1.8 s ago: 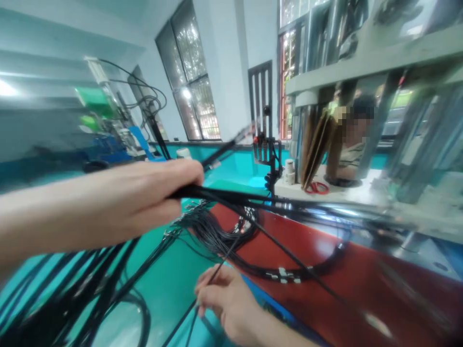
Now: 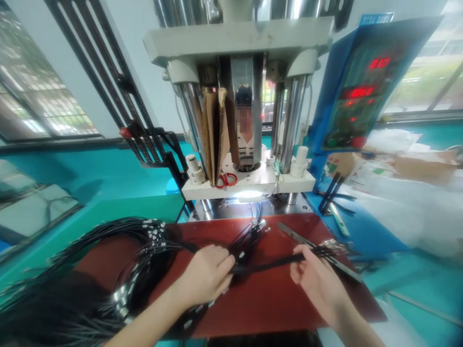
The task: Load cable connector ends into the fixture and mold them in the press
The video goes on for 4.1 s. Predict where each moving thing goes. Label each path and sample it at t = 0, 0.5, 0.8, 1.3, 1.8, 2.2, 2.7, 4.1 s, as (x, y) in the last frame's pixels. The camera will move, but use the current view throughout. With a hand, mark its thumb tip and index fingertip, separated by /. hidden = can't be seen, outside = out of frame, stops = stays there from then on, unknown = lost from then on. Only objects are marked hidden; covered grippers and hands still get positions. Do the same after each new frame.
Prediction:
black cable bundle with metal connectors: (268, 265) (295, 283) (306, 279) (299, 272) (293, 261) (303, 270) (302, 271) (297, 264)
long metal fixture bar: (318, 251) (318, 251) (318, 251) (318, 251) (310, 252) (314, 246) (310, 248) (307, 247)
left hand: (227, 271)/(229, 268) (300, 299)/(296, 301) (307, 289)/(300, 298) (315, 275)/(307, 278) (305, 267)/(296, 265) (307, 278)/(306, 282) (309, 278)/(310, 284) (308, 269)/(301, 272)
right hand: (304, 249)/(296, 251) (304, 259)/(291, 242) (311, 235)/(293, 236) (294, 239)/(281, 245) (340, 281)/(333, 277) (320, 265)/(314, 260) (320, 263)/(310, 253) (318, 264)/(310, 255)

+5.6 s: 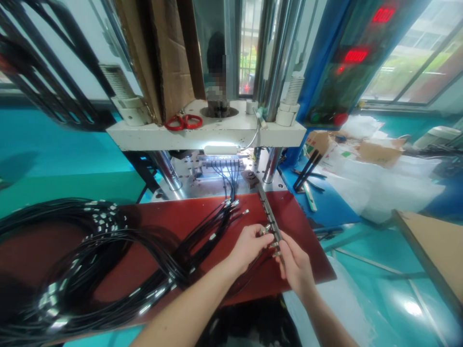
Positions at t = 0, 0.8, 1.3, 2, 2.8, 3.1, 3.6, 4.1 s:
black cable bundle with metal connectors: (260, 241) (257, 244) (256, 247) (251, 253) (248, 254) stops
left hand: (273, 235)/(266, 239) (272, 232)/(264, 236) (270, 233)/(261, 236) (260, 223)/(256, 229) (264, 223)/(257, 239) (252, 217)/(251, 222) (254, 216)/(251, 226) (246, 208)/(244, 217)

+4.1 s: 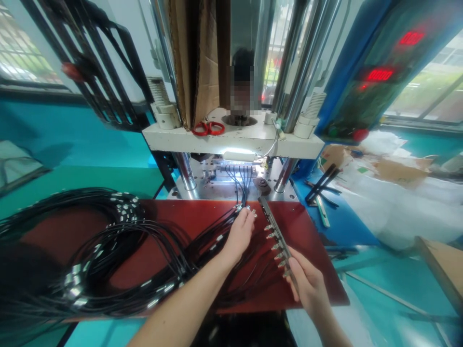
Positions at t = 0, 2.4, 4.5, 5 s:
black cable bundle with metal connectors: (223, 233) (239, 189) (243, 183) (271, 215)
long metal fixture bar: (278, 236) hidden (269, 232) (269, 232)
long metal fixture bar: (236, 168) hidden hidden (251, 185)
left hand: (258, 215)/(255, 225) (245, 184)/(248, 187) (245, 179)/(254, 178) (278, 204)/(285, 208)

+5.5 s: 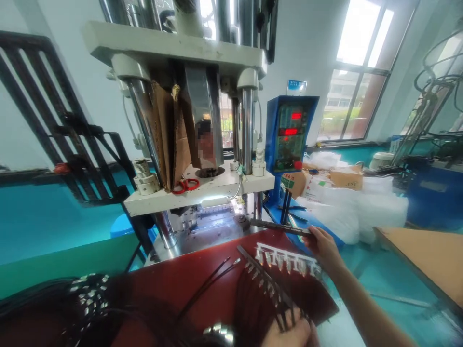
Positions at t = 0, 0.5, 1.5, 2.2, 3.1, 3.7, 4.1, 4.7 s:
black cable bundle with metal connectors: (247, 294) (247, 294) (247, 294) (247, 294) (247, 294) (247, 294) (234, 317) (228, 305)
black cable bundle with metal connectors: (288, 308) (299, 303) (296, 301) (132, 245) outside (73, 294) stops
long metal fixture bar: (280, 227) (276, 260) (280, 261) stops
left hand: (308, 319)/(302, 327) (311, 307)/(316, 323) (310, 314)/(309, 336) (136, 213)/(137, 219) outside (88, 296)/(88, 289) outside/(180, 319) (189, 275)/(187, 284)
right hand: (308, 226)/(308, 230) (308, 271)/(308, 276) (368, 268)/(369, 258) (240, 286)/(226, 269) (219, 303)/(213, 305) (276, 296)/(271, 276) (288, 298)/(281, 295) unknown

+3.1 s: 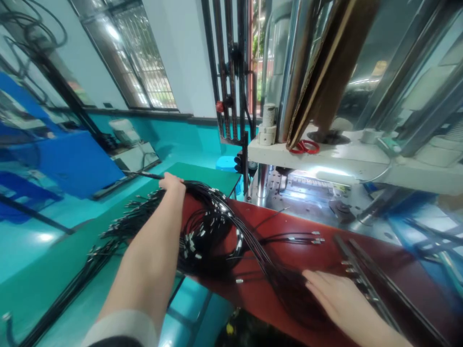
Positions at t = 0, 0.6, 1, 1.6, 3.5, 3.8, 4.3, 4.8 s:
black cable bundle with metal connectors: (307, 304) (307, 304) (308, 295) (304, 281) (303, 205) (306, 207) stops
black cable bundle with metal connectors: (184, 183) (221, 202) (221, 202) (221, 202) hidden hidden hidden hidden
long metal fixture bar: (360, 277) (360, 277) (406, 313) hidden hidden hidden hidden hidden
left hand: (175, 162)/(181, 165) (220, 205)/(218, 200) (263, 285)/(269, 262) (284, 236)/(279, 241) (291, 207)/(289, 206) (294, 207)/(292, 207) (291, 212)/(290, 209) (315, 210)/(308, 199)
right hand: (313, 283)/(302, 276) (389, 334)/(384, 306) outside/(398, 340) unknown

